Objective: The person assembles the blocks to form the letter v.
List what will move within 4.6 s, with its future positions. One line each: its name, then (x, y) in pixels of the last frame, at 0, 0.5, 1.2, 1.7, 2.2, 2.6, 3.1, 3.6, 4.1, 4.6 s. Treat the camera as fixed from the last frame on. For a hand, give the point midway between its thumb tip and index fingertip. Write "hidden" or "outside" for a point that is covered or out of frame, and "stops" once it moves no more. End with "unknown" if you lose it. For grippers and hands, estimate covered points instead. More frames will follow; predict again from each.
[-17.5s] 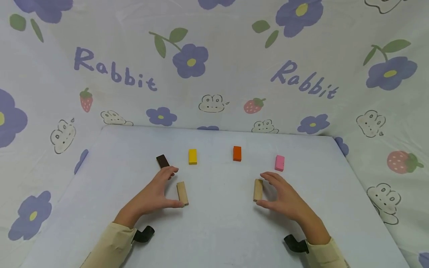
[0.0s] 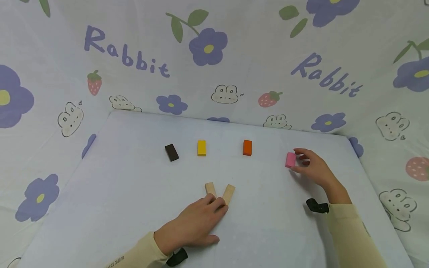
pink block: (290, 160) (290, 160) (291, 161) (290, 160) (290, 160) (289, 160) (288, 158) (286, 158) (284, 158) (281, 158)

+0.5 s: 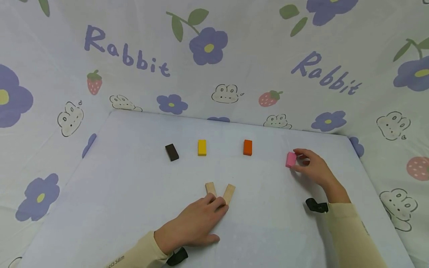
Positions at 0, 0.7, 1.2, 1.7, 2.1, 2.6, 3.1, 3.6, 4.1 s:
pink block: (291, 160) (291, 161) (291, 160) (291, 159) (290, 160) (289, 158) (287, 157) (285, 158) (281, 157)

